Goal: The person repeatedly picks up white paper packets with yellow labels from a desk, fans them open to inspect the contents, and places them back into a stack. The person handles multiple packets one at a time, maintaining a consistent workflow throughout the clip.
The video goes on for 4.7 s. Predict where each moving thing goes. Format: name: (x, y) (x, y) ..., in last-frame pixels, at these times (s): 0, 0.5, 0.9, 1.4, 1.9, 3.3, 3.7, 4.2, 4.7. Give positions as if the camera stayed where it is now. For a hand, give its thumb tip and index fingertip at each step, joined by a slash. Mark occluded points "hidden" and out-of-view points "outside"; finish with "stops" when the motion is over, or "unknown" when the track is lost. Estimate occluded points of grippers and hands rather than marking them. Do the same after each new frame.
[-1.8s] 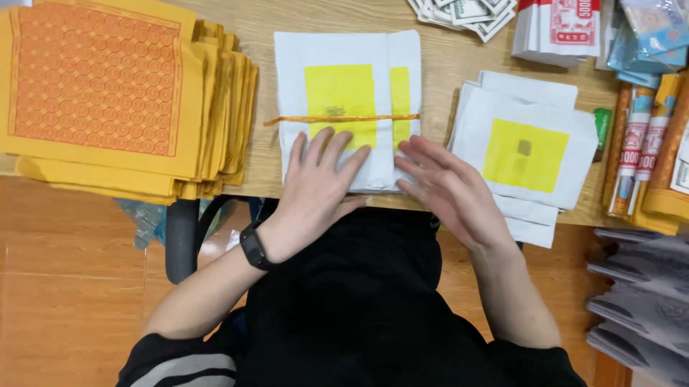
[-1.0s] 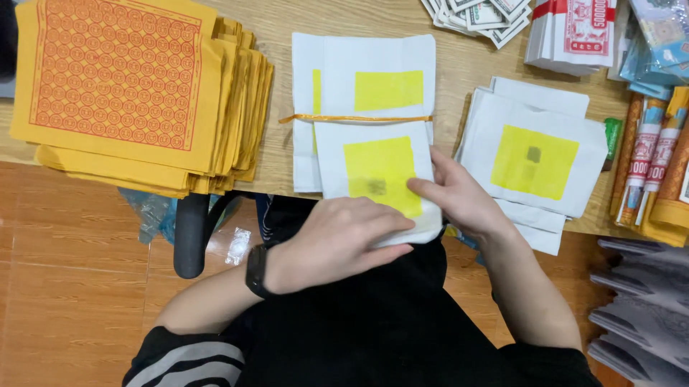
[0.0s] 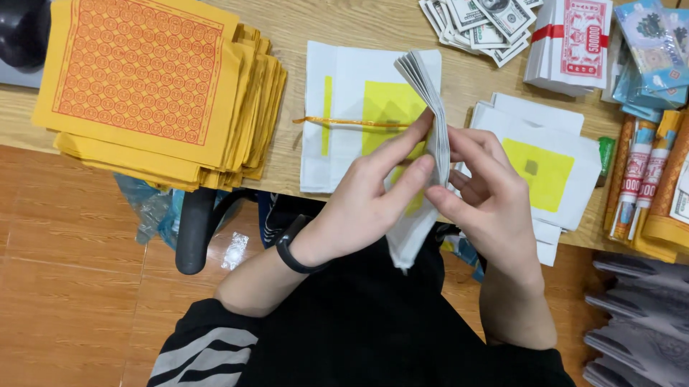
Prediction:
white paper sheaf with yellow square: (428, 156) (449, 133) (466, 150) (465, 152) (457, 159) (458, 164) (462, 164) (455, 161) (457, 159)
left hand: (427, 162)/(431, 113) (440, 182)/(455, 117) (460, 193)/(470, 130) (455, 187)/(465, 127) (460, 187)/(457, 130) (469, 175)/(463, 135) (460, 174)/(466, 129) (465, 171)/(458, 136) (465, 168)/(463, 129)
right hand: (428, 186)/(440, 133) (451, 176)/(467, 130) (475, 179)/(485, 142) (478, 176)/(481, 143) (471, 181)/(476, 146) (484, 180)/(482, 143) (489, 174)/(484, 140) (480, 177)/(477, 141) (484, 169)/(480, 138)

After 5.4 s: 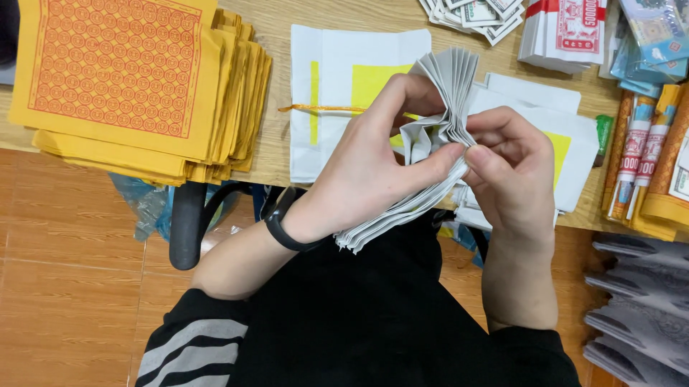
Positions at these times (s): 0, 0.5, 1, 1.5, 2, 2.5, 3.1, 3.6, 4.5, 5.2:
white paper sheaf with yellow square: (444, 140) (444, 139) (445, 136) (450, 124) (466, 117) (471, 107) (464, 118) (459, 126) (367, 118) (426, 163)
white paper sheaf with yellow square: hidden hidden hidden hidden hidden hidden hidden hidden (581, 168) (536, 152)
left hand: (455, 146)/(439, 115) (440, 144)/(438, 112) (451, 147)/(437, 114) (444, 139)/(457, 107) (446, 147)/(476, 112) (439, 146)/(473, 100) (451, 155)/(471, 102) (448, 150)/(472, 106) (342, 81)/(346, 40) (435, 128)/(463, 98)
right hand: (470, 149)/(467, 128) (472, 145)/(470, 128) (471, 144)/(467, 127) (462, 143)/(469, 126) (483, 135)/(483, 115) (468, 129)/(478, 122) (473, 130)/(480, 127) (473, 130)/(479, 135) (629, 146)/(619, 151) (612, 170)/(619, 132)

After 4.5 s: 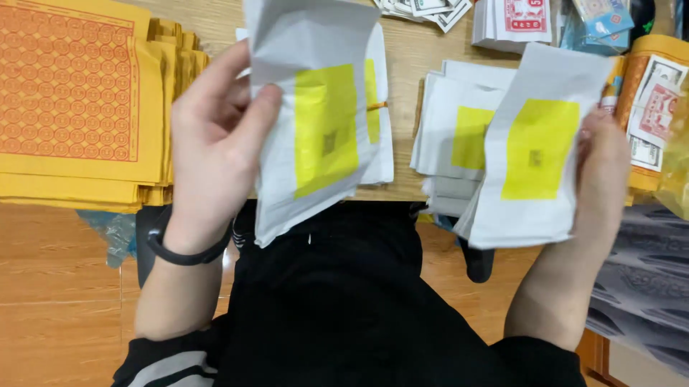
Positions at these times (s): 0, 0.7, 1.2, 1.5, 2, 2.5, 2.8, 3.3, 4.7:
white paper sheaf with yellow square: (318, 124) (383, 163) (499, 187) (500, 139) (493, 140) stops
white paper sheaf with yellow square: (538, 148) (494, 137) (494, 137) (494, 137) hidden hidden hidden hidden hidden
white paper sheaf with yellow square: (375, 102) (375, 102) (375, 102) (375, 102) (375, 102) (375, 102) (375, 102) (375, 102) (318, 123)
left hand: (281, 91)/(279, 47) (385, 129)/(409, 95) (532, 150)/(593, 135) (454, 86)/(478, 73) (338, 257)/(334, 262) (299, 249)/(305, 238) (307, 244)/(307, 244) (302, 227)/(302, 226) (263, 132)/(308, 131)
right hand: (580, 122)/(571, 128) (566, 147)/(569, 109) (562, 189)/(564, 160) (563, 147)/(560, 148) (412, 249)/(397, 241) (343, 217)/(340, 208) (334, 210)/(330, 196) (336, 211)/(344, 201) (342, 184)/(357, 131)

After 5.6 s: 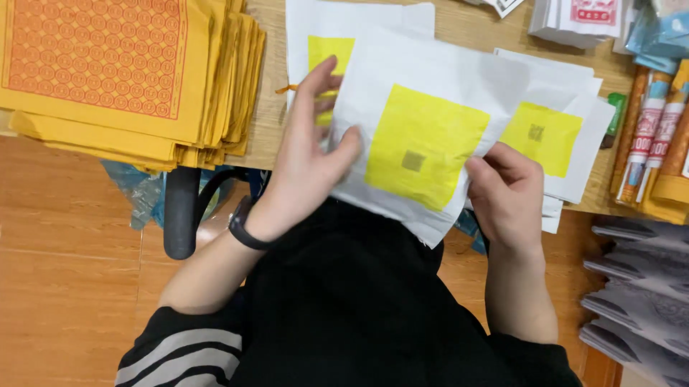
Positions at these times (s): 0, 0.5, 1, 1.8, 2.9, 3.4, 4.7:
white paper sheaf with yellow square: (423, 145) (427, 127) (419, 144) (419, 151) (403, 169) (410, 164) (405, 169)
left hand: (353, 135)/(342, 74) (414, 167)/(429, 115) (414, 164)/(427, 130) (409, 162)/(424, 135) (411, 150)/(427, 140) (418, 154)/(432, 130) (409, 154)/(430, 141)
right hand: (468, 163)/(462, 147) (422, 154)/(442, 113) (423, 162)/(442, 103) (422, 169)/(436, 109) (408, 171)/(415, 112) (422, 164)/(419, 108) (418, 163)/(419, 108)

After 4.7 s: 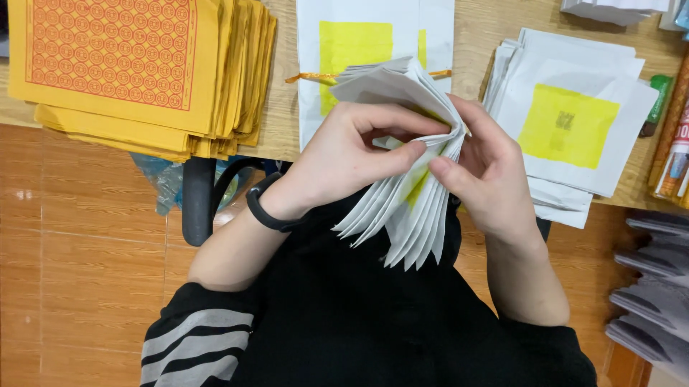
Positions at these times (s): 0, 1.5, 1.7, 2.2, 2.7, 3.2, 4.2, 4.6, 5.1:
white paper sheaf with yellow square: (420, 161) (531, 175) (585, 165) (587, 131) (576, 130) stops
white paper sheaf with yellow square: (355, 56) (355, 56) (355, 56) (355, 56) (355, 56) (351, 71) (385, 123) (428, 178) (419, 176)
left hand: (423, 147)/(446, 133) (511, 174)/(563, 140) (573, 130)/(644, 92) (486, 37)/(512, 18) (389, 139)/(389, 122) (380, 160)/(391, 122) (403, 198)/(414, 179) (343, 165)/(346, 142) (369, 110)/(415, 72)
right hand: (433, 156)/(435, 97) (660, 180)/(679, 86) (642, 156)/(641, 148) (644, 132)/(656, 117) outside (441, 142)/(427, 105) (428, 120)/(409, 115) (486, 170)/(463, 145) (484, 124)/(482, 93)

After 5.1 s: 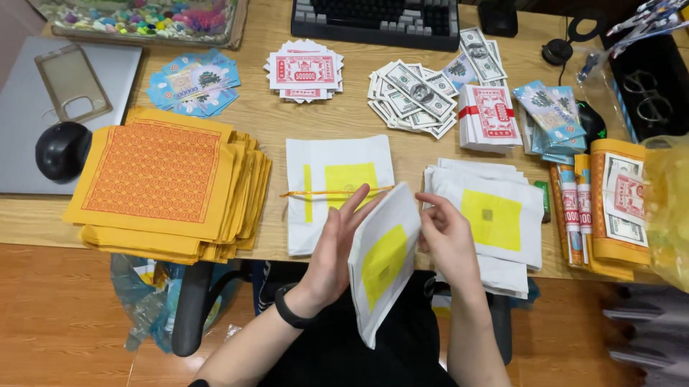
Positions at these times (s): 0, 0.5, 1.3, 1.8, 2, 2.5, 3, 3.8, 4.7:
white paper sheaf with yellow square: (383, 261) (366, 281) (360, 209) (375, 227) (377, 225) (376, 226) (378, 226) (377, 226) (333, 205)
left hand: (337, 208)/(366, 188) (353, 267)/(372, 240) (342, 197)/(337, 173) (380, 239)/(357, 180) (367, 228)/(362, 185) (360, 225)/(361, 187) (360, 224)/(363, 188) (360, 224)/(363, 189) (294, 196)/(301, 187)
right hand: (420, 219)/(415, 199) (401, 222)/(390, 211) (388, 200)/(402, 177) (382, 211)/(382, 202) (383, 215)/(381, 205) (383, 215)/(378, 204) (383, 217)/(379, 202) (380, 216)/(377, 202) (508, 216)/(508, 207)

